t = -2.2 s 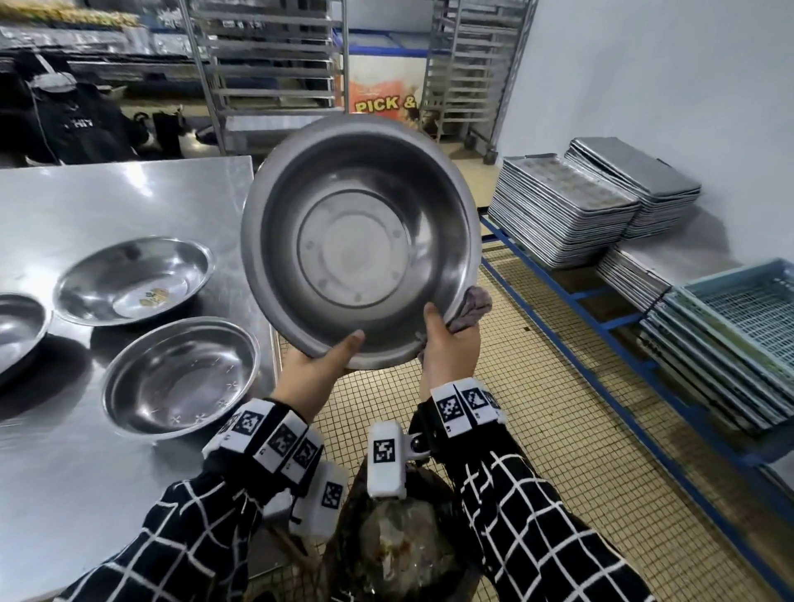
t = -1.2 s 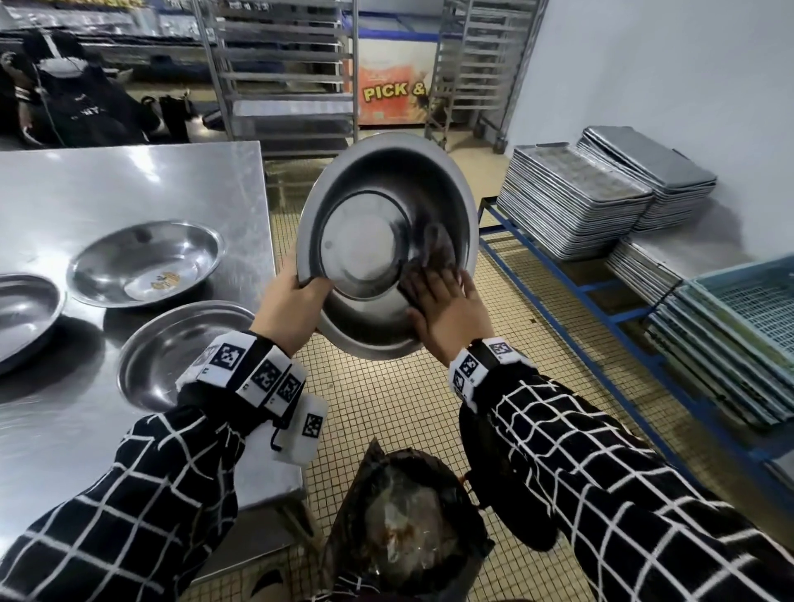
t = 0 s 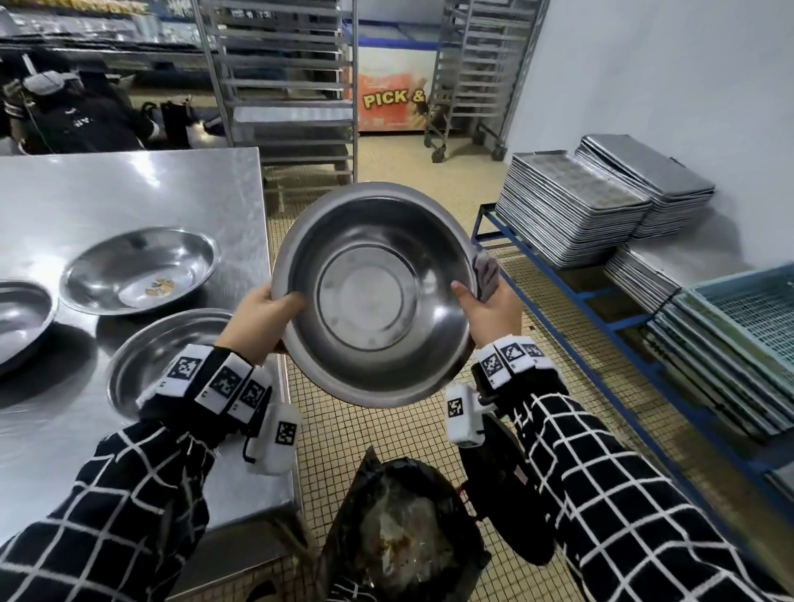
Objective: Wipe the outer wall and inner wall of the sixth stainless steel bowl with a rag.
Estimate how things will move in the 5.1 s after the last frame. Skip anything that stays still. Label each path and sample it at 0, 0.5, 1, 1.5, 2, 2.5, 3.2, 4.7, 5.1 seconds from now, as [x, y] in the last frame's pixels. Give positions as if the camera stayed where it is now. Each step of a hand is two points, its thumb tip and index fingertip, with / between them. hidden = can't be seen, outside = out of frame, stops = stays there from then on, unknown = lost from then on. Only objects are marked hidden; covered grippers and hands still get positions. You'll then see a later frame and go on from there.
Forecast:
large wide-rimmed steel bowl: [376, 294] [370, 235] [385, 287] [410, 289] [401, 264] [400, 307] [367, 245] [380, 225] [393, 270]
grey-purple rag: [485, 272] [472, 300] [363, 341] [443, 291] [412, 332] [497, 277] [465, 312] [379, 320] [467, 257]
left hand: [305, 299]/[309, 293] [345, 310]/[336, 304] [338, 311]/[331, 298] [357, 297]/[353, 263] [344, 294]/[334, 259] [332, 326]/[338, 315] [342, 325]/[342, 319] [329, 277]/[329, 265] [342, 312]/[347, 308]
right hand: [455, 284]/[470, 281] [451, 291]/[452, 295] [356, 344]/[363, 332] [420, 334]/[431, 310] [405, 345]/[403, 329] [475, 286]/[486, 287] [438, 309]/[440, 307] [376, 329]/[367, 306] [455, 276]/[484, 245]

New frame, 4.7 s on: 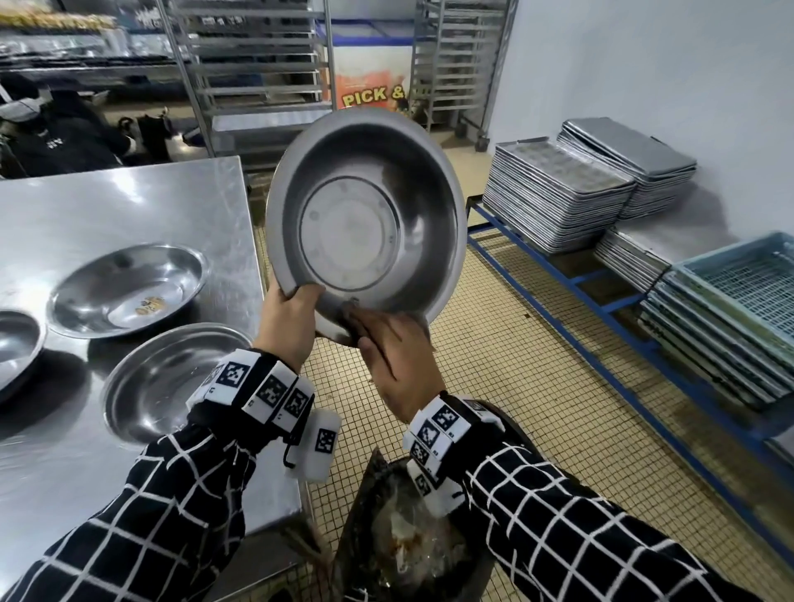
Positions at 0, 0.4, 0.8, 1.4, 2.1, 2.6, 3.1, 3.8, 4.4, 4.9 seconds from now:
large wide-rimmed steel bowl: [366, 227] [383, 272] [383, 268] [378, 266] [377, 264] [375, 268] [387, 248] [377, 239] [384, 277] [396, 259]
grey-purple rag: [372, 323] [456, 252] [481, 247] [490, 258] [492, 277] [497, 240] [502, 267] [493, 261] [502, 244] [500, 289]
left hand: [319, 284]/[318, 271] [335, 318]/[340, 313] [328, 319]/[328, 312] [316, 295]/[340, 301] [331, 297]/[330, 301] [292, 270]/[297, 267] [352, 289]/[346, 281] [330, 288]/[334, 295] [300, 259]/[329, 268] [377, 313]/[380, 313]
right hand: [371, 332]/[359, 310] [446, 273]/[472, 239] [468, 257]/[479, 265] [466, 265]/[468, 271] [468, 274]/[470, 280] [474, 248]/[479, 249] [476, 267]/[485, 269] [469, 264]/[478, 263] [478, 253]/[482, 255] [474, 289]/[487, 288]

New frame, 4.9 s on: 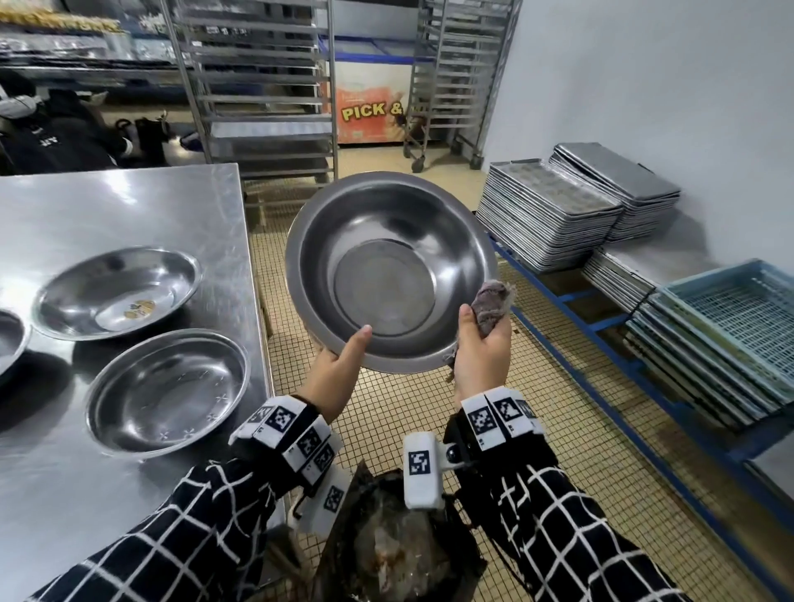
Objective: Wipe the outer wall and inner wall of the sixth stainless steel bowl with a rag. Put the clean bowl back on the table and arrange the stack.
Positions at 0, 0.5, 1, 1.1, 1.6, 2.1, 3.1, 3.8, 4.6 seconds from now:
large wide-rimmed steel bowl: [391, 272] [376, 299] [385, 268] [397, 262] [394, 284] [387, 264] outside outside outside
grey-purple rag: [491, 305] [492, 264] [482, 297] [494, 294] [516, 278] [489, 305] [96, 420] [132, 417] [119, 469]
left hand: [371, 325]/[373, 325] [297, 268]/[327, 283] [386, 326]/[386, 343] [369, 310]/[357, 301] [316, 283]/[345, 292] [372, 330]/[384, 341] outside outside outside
right hand: [466, 305]/[479, 304] [476, 273]/[478, 272] [459, 299]/[468, 301] [473, 292]/[483, 290] [496, 284]/[502, 282] [461, 314]/[482, 307] outside/[7, 466] [43, 455]/[95, 427] outside/[27, 428]

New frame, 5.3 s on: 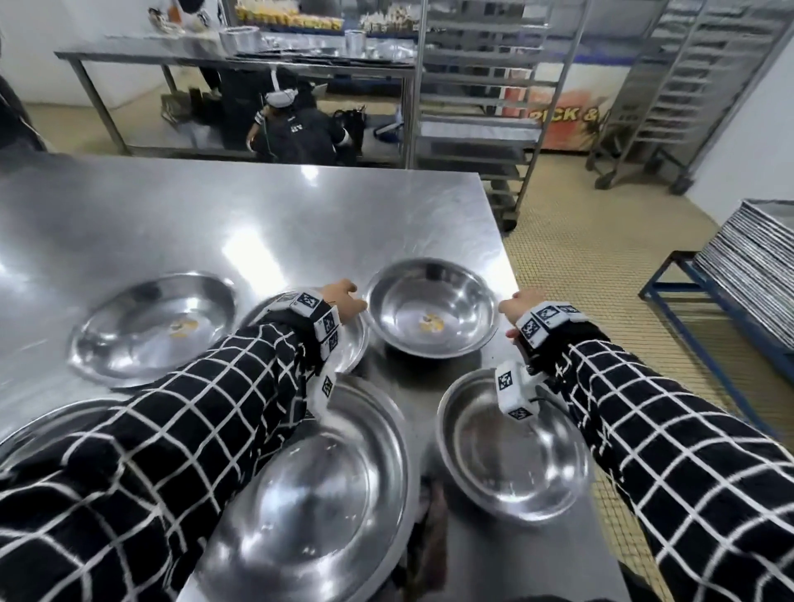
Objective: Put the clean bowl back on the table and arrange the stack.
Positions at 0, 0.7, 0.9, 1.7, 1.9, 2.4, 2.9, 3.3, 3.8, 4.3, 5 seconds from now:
steel bowl with yellow sticker: [432, 308] [431, 292] [420, 288] [321, 433] [332, 434] [350, 460] [350, 460] [350, 460] [350, 460] [350, 460] hidden
steel bowl with yellow sticker: [154, 329] [154, 329] [154, 329] [154, 329] [154, 329] [154, 329] [164, 325] [162, 317] [159, 287] [288, 424] [322, 445]
left hand: [366, 305]/[356, 288] [373, 291]/[366, 273] [352, 285]/[347, 270] [195, 510]/[177, 500] [200, 516]/[182, 501] [101, 410]/[98, 395] [95, 363]/[88, 365] [96, 368]/[88, 354] [72, 360]/[62, 344] [159, 533]/[163, 479] [186, 497]/[178, 456]
right hand: [497, 307]/[506, 303] [502, 303]/[497, 281] [497, 302]/[488, 278] [391, 459]/[395, 433] [393, 467]/[398, 439] [280, 355]/[266, 329] [224, 290]/[243, 280] [228, 308]/[232, 298] [239, 288]/[232, 254] [363, 471]/[358, 443] [395, 460]/[403, 431]

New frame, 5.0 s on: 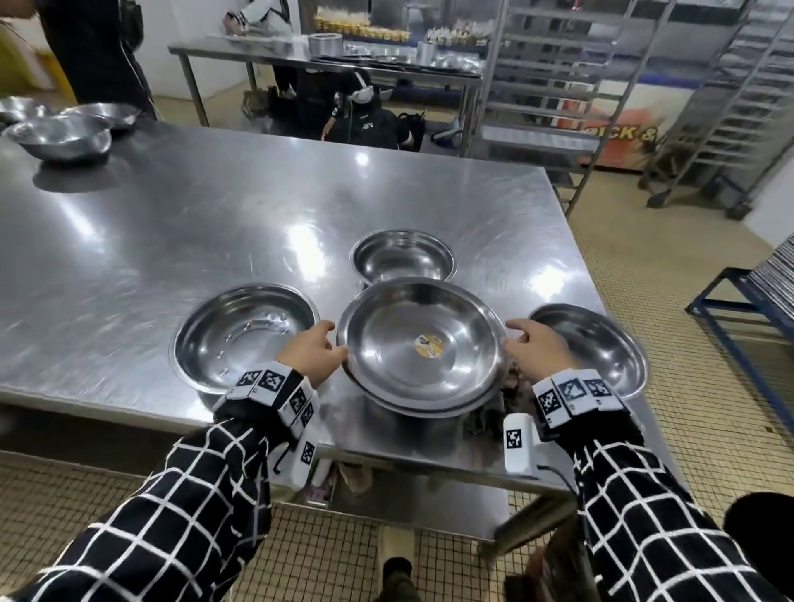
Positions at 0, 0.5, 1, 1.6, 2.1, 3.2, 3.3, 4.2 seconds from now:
steel bowl with yellow sticker: [422, 344] [420, 364] [420, 364] [420, 364] hidden hidden hidden hidden
steel bowl with embossed flowers: [403, 258] [403, 258] [405, 248] [415, 232] [424, 341] [427, 352] stops
steel bowl with embossed flowers: [244, 336] [244, 336] [244, 336] [244, 336] [244, 336] [251, 335] [251, 337] [407, 277]
left hand: [349, 338]/[336, 317] [359, 259]/[343, 259] [363, 262]/[359, 257] [375, 255]/[359, 254] [366, 359]/[354, 360] [210, 373]/[184, 376] [215, 384]/[195, 383] [359, 304]/[348, 290]
right hand: [501, 332]/[503, 319] [475, 247]/[471, 239] [450, 254]/[448, 249] [483, 237]/[467, 226] [491, 334]/[486, 336] [309, 307]/[310, 304] [309, 313]/[309, 312] [479, 282]/[472, 262]

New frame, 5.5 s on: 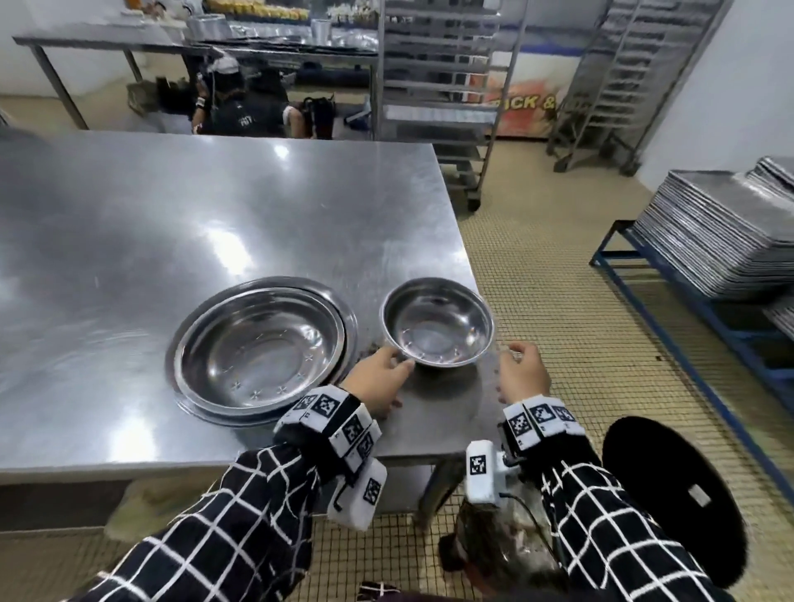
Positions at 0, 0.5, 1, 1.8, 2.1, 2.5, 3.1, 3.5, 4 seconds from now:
large wide-rimmed steel bowl: [262, 354] [262, 354] [262, 354] [262, 354] [265, 352] [264, 386] [256, 589] outside [356, 516]
small steel bowl with embossed flowers: [437, 321] [455, 314] [446, 266] [248, 342] [252, 345] [247, 382] outside outside [352, 522]
left hand: [411, 361]/[408, 355] [424, 343]/[409, 342] [398, 284]/[383, 278] [198, 365]/[181, 358] [209, 371]/[171, 348] [199, 412]/[171, 396] outside outside [333, 529]/[312, 527]
right hand: [506, 349]/[509, 345] [490, 333]/[492, 329] [488, 294]/[483, 287] [305, 345]/[320, 336] [320, 357]/[343, 346] [313, 395]/[347, 375] [346, 576]/[371, 571] outside/[399, 594] [389, 521]/[401, 513]

